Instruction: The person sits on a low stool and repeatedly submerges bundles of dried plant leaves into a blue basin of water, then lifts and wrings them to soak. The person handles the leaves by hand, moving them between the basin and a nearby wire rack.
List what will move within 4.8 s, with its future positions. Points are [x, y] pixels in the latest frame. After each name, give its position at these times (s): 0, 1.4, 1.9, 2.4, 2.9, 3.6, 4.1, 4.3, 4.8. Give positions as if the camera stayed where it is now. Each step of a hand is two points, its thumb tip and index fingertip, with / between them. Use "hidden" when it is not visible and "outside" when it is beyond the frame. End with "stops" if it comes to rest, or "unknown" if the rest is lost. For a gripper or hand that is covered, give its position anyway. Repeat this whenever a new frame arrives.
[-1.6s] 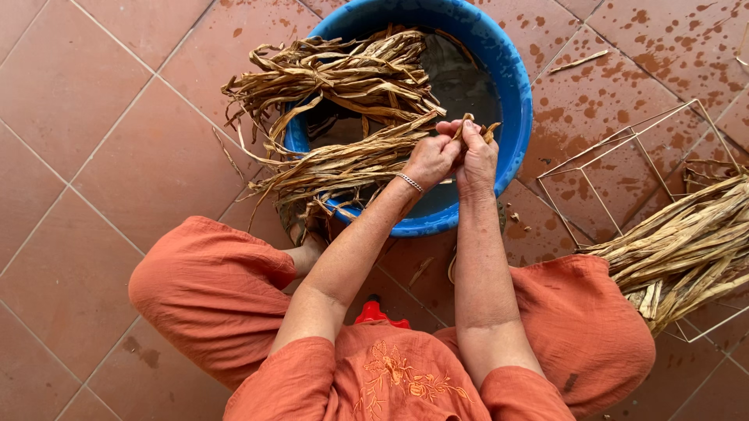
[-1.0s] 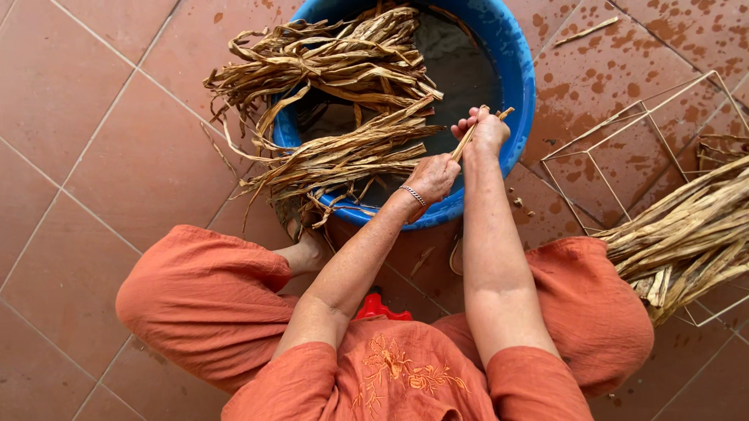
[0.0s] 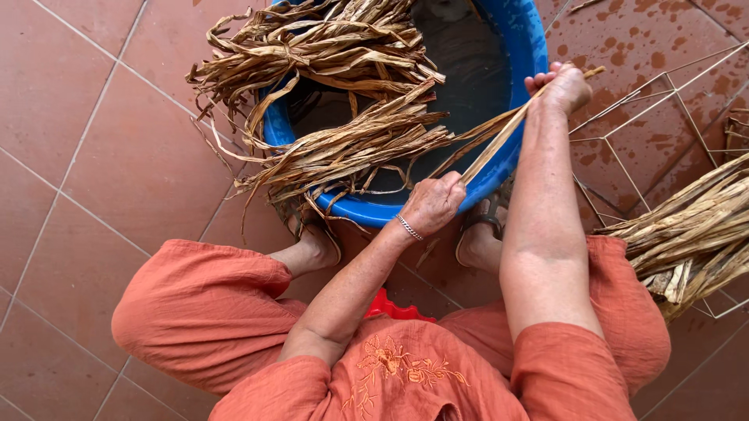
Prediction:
gathered bunch of dried plant strips: [497, 134] [547, 110] [464, 165] [451, 181] [471, 168] [458, 183] [440, 182] [445, 175] [447, 165]
left hand: [462, 182]/[456, 189] [407, 199]/[414, 200] [373, 187]/[374, 189] [393, 198]/[386, 183] [421, 153]/[422, 130] [398, 149]/[397, 149] [410, 167]/[410, 163] [410, 179]/[411, 173] [435, 129]/[443, 124]
right hand: [565, 66]/[558, 62] outside [496, 90]/[498, 93] [443, 142]/[447, 141] [472, 114]/[481, 111] [457, 128]/[460, 131] [443, 126]/[434, 131] [448, 119]/[444, 116] [445, 122]/[441, 117]

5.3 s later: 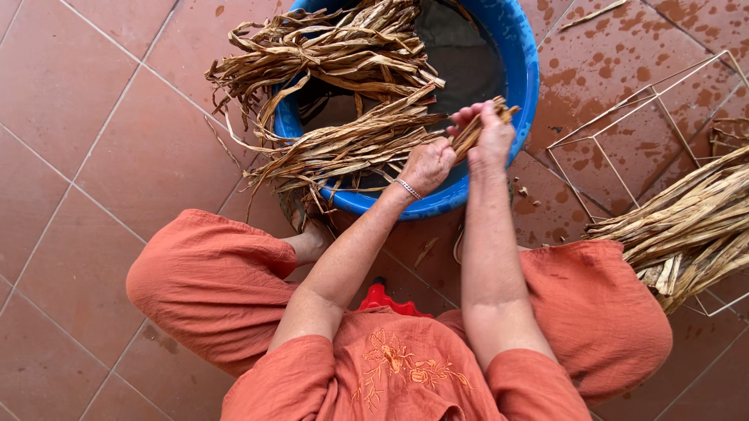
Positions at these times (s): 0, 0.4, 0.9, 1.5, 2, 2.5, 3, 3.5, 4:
gathered bunch of dried plant strips: [468, 137] [497, 136] [531, 125] [465, 132] [454, 142] [474, 122] [479, 131] [519, 122] [474, 122]
left hand: [449, 149]/[448, 152] [449, 168]/[449, 172] [408, 185]/[407, 187] [397, 149]/[396, 148] [388, 165]/[397, 142] [445, 133]/[444, 134] [458, 146]/[459, 153] [405, 187]/[402, 190] [392, 169]/[389, 165]
right hand: [488, 100]/[474, 106] [557, 84]/[543, 86] [650, 70]/[631, 72] [455, 119]/[454, 122] [438, 139]/[441, 143] [458, 110]/[460, 109] [502, 99]/[493, 104] [620, 83]/[610, 88] [480, 91]/[473, 98]

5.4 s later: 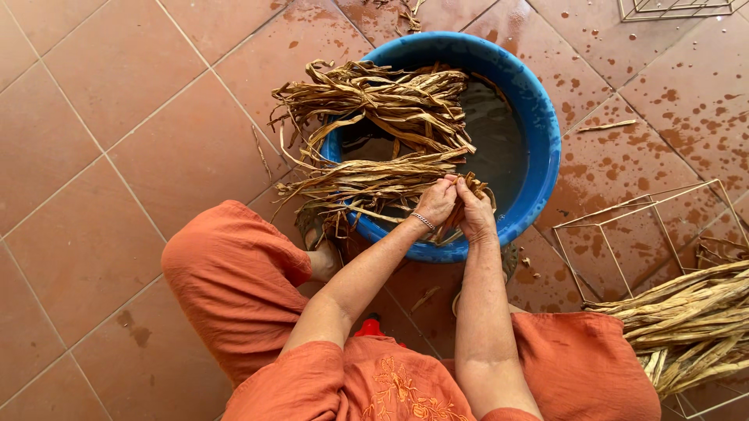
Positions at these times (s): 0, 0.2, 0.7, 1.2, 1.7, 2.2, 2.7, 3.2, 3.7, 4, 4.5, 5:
gathered bunch of dried plant strips: [466, 201] [467, 203] [497, 204] [529, 198] [571, 185] [485, 202] [498, 189] [482, 183] [503, 175] [501, 174] [498, 167] [500, 195]
left hand: [457, 181]/[457, 181] [463, 186]/[457, 197] [467, 222]/[463, 228] [456, 235]/[451, 236] [406, 217]/[402, 220] [408, 239]/[402, 227] [425, 187]/[426, 180] [454, 185]/[451, 186] [482, 180]/[486, 180] [487, 170]/[494, 165] [490, 169]/[485, 180] [491, 215]/[484, 222]
right hand: [460, 178]/[449, 176] [467, 177]/[458, 177] [543, 168]/[532, 170] [606, 170]/[602, 171] [717, 169]/[695, 164] [448, 182]/[449, 181] [503, 165]/[504, 169] [478, 168]/[470, 166] [497, 162]/[492, 159] [492, 163]/[486, 160] [488, 151]/[483, 154] [517, 170]/[512, 171]

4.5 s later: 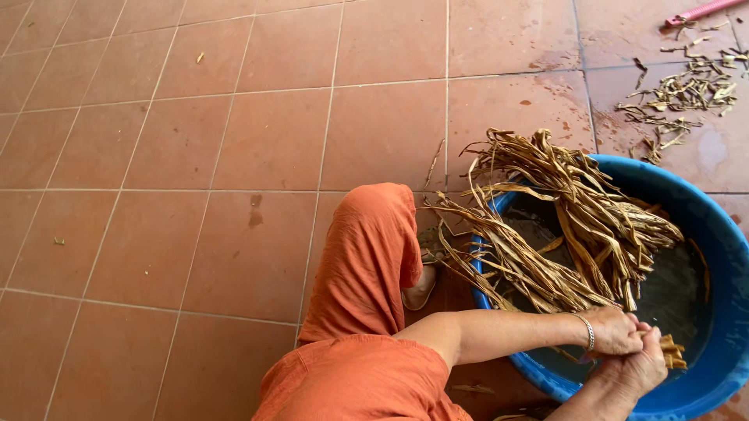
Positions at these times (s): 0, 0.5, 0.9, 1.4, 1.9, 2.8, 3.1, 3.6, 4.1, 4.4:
gathered bunch of dried plant strips: [661, 350] [633, 375] [647, 402] [681, 413] [673, 402] [597, 358] [585, 361] [592, 361] stops
left hand: [656, 347]/[635, 350] [612, 385]/[596, 383] [588, 396]/[583, 393] [585, 400]/[572, 397] [525, 320]/[539, 318] [550, 289]/[556, 287] [562, 307]/[561, 303] [569, 348]/[571, 336] [607, 351]/[601, 350] [605, 348]/[597, 351]
right hand: [657, 326]/[648, 324] [670, 366]/[664, 363] outside outside outside [608, 337]/[616, 343] [615, 342]/[601, 339] [631, 346]/[630, 346] [636, 352]/[624, 347] [626, 347]/[617, 341]

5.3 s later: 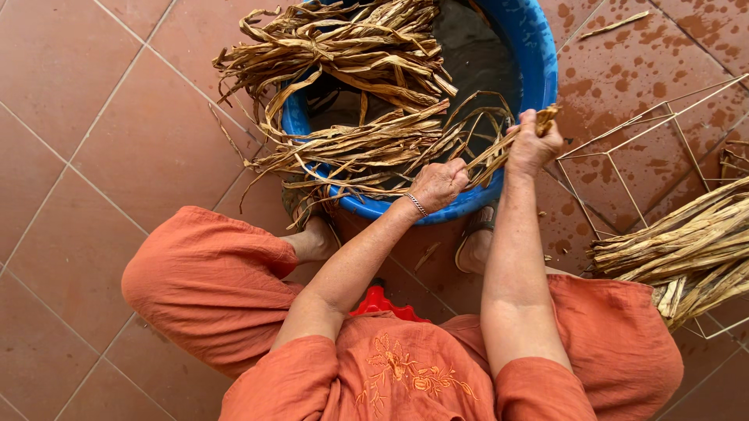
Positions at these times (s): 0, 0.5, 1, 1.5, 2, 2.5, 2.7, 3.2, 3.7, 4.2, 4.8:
gathered bunch of dried plant strips: [494, 153] [529, 144] [557, 131] [517, 151] [441, 170] [475, 145] [482, 149] [550, 136] [536, 157] [514, 159] [464, 153]
left hand: [462, 172]/[461, 176] [453, 187]/[449, 188] [385, 183]/[386, 186] [352, 162]/[355, 160] [411, 178]/[419, 170] [417, 215]/[416, 211] [412, 216]/[410, 217] [407, 205]/[406, 207] [443, 177]/[442, 169] [382, 156]/[382, 157] [433, 153]/[434, 144]
right hand: [532, 107]/[529, 113] [597, 85]/[596, 89] [698, 69]/[702, 73] [516, 100]/[520, 106] [435, 121]/[428, 132] [505, 89]/[493, 91] [526, 86]/[519, 91] [657, 75]/[646, 80] [582, 91]/[581, 95] [535, 94]/[525, 104] [453, 113]/[456, 106]

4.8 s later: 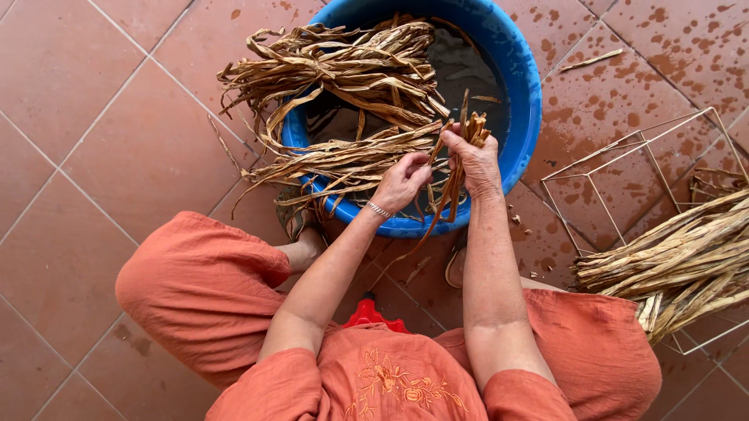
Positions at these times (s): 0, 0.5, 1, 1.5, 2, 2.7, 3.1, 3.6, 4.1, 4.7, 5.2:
gathered bunch of dried plant strips: [456, 170] [447, 173] [484, 169] [522, 155] [447, 165] [444, 176] [443, 177] [522, 163] [466, 170] [454, 170] [460, 172]
left hand: [426, 169]/[428, 160] [444, 145]/[448, 149] [437, 197]/[435, 201] [391, 213]/[390, 205] [387, 166]/[385, 160] [418, 181]/[419, 175] [433, 169]/[434, 172] [412, 201]/[410, 205] [391, 154]/[391, 143] [419, 153]/[419, 154] [452, 154]/[453, 164]
right hand: [447, 132]/[450, 126] [452, 131]/[444, 132] [534, 122]/[528, 126] [629, 103]/[613, 102] [432, 146]/[438, 144] [434, 145]/[435, 144] [438, 146]/[439, 146] [586, 123]/[587, 126] [467, 135]/[468, 134] [448, 144]/[446, 142] [454, 146]/[454, 144]

